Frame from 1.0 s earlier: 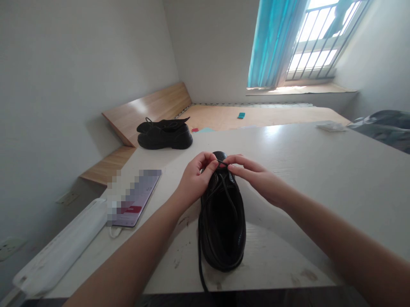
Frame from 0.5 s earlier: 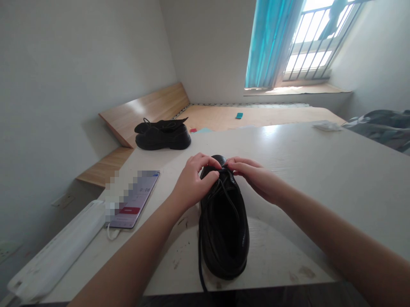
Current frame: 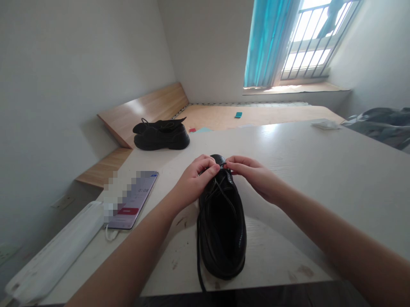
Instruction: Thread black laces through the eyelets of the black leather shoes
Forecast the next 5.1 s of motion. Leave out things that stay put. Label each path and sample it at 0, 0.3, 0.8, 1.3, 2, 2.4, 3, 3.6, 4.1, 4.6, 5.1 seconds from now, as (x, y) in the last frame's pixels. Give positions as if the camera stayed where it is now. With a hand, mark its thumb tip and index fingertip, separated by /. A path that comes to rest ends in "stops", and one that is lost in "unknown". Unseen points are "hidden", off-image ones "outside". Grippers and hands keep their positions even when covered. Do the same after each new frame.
black shoelace: (215, 179) (196, 157) (180, 155) (193, 169) (215, 182) (219, 176) (239, 142) (218, 154) (199, 194) (227, 139) (213, 153)
left hand: (220, 166)/(218, 176) (176, 138)/(179, 153) (164, 134)/(180, 134) (180, 137)/(168, 174) (216, 171)/(216, 175) (215, 171)/(218, 172) (203, 166)/(205, 168) (183, 147)/(176, 166) (215, 166)/(217, 168) (188, 144)/(187, 157) (202, 163)/(203, 138)
right hand: (224, 164)/(225, 171) (224, 164)/(224, 170) (225, 165)/(226, 169) (231, 172)/(229, 174) (227, 169)/(221, 172) (227, 163)/(225, 170) (277, 109)/(275, 144) (249, 142)/(252, 168) (223, 166)/(224, 176) (263, 127)/(271, 143) (227, 159)/(250, 172)

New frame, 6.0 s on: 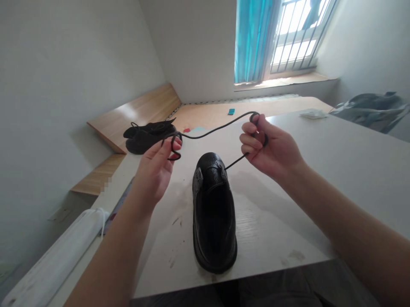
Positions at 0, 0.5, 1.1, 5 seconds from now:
black leather shoe: (214, 214) (214, 217) (214, 218) (222, 218)
black shoelace: (218, 128) (213, 154) (222, 156) (251, 158)
left hand: (170, 136)/(174, 148) (213, 169)/(214, 175) (216, 179)/(222, 162) (214, 183)/(225, 185)
right hand: (256, 110)/(256, 124) (207, 169)/(201, 157) (224, 138)/(227, 159) (262, 99)/(266, 108)

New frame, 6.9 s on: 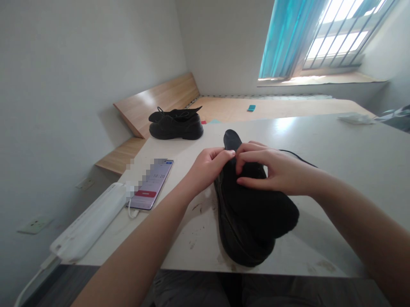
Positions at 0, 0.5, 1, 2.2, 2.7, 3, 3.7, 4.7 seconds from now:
black shoelace: (295, 156) (295, 156) (280, 165) (258, 140) (263, 135) (287, 114) (234, 163) (234, 178)
left hand: (234, 152)/(221, 164) (229, 159)/(224, 143) (236, 165)/(246, 171) (238, 165)/(251, 166) (238, 156)/(253, 160) (235, 155)/(252, 165) (223, 153)/(230, 161) (228, 150)/(236, 166)
right hand: (239, 180)/(241, 177) (240, 184)/(236, 169) (255, 158)/(254, 147) (259, 141)/(263, 143) (280, 120)/(286, 111) (330, 66)/(298, 57) (233, 134)/(229, 151) (244, 142)/(241, 156)

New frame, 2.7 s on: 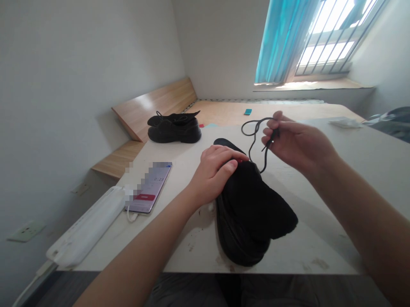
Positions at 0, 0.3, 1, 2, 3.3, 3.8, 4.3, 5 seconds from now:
black leather shoe: (240, 225) (240, 226) (240, 226) (242, 224) (224, 167) (191, 157) (169, 150) (181, 152)
black shoelace: (258, 139) (279, 120) (231, 166) (231, 180) (222, 154) (187, 143) (163, 135) (179, 139)
black insole: (258, 194) (258, 195) (259, 197) (258, 193) (225, 144) (193, 136) (172, 132) (175, 132)
left hand: (234, 160)/(249, 163) (232, 159)/(248, 167) (220, 156)/(228, 164) (225, 154)/(233, 169) (207, 145)/(220, 142) (210, 148)/(224, 142) (197, 143)/(203, 140) (165, 177)/(161, 162)
right hand: (274, 125)/(278, 117) (315, 79)/(286, 71) (229, 138)/(226, 154) (240, 146)/(238, 159) (232, 177)/(244, 164) unknown

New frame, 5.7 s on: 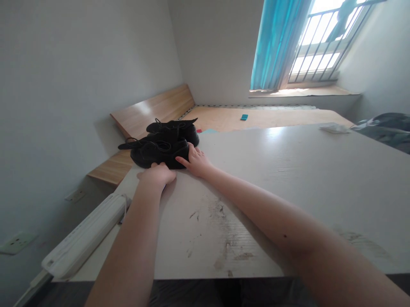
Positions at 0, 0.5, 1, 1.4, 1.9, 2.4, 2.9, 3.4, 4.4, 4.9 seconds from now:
black leather shoe: (181, 134) (185, 136) (183, 134) (193, 139) (246, 186) (249, 193) (252, 192) (250, 200) (247, 186) (247, 186)
black shoelace: (162, 124) (162, 124) (163, 124) (184, 125) (237, 156) (245, 160) (259, 154) (277, 174) hidden hidden
black insole: (174, 125) (174, 125) (174, 125) (192, 126) (249, 164) (254, 170) (253, 169) (245, 170) (241, 164) (259, 172)
left hand: (174, 173)/(166, 169) (184, 162)/(175, 163) (202, 167)/(202, 152) (202, 168)/(202, 160) (222, 167)/(223, 164) (231, 176)/(236, 167) (229, 175)/(232, 171) (225, 171)/(229, 166) unknown
right hand: (176, 158)/(186, 144) (193, 140)/(200, 136) (184, 142)/(191, 131) (197, 146)/(207, 136) (248, 201)/(260, 180) (244, 155)/(239, 150) (255, 149)/(259, 155) (254, 157)/(263, 161) (248, 163)/(248, 168) (271, 165)/(275, 169)

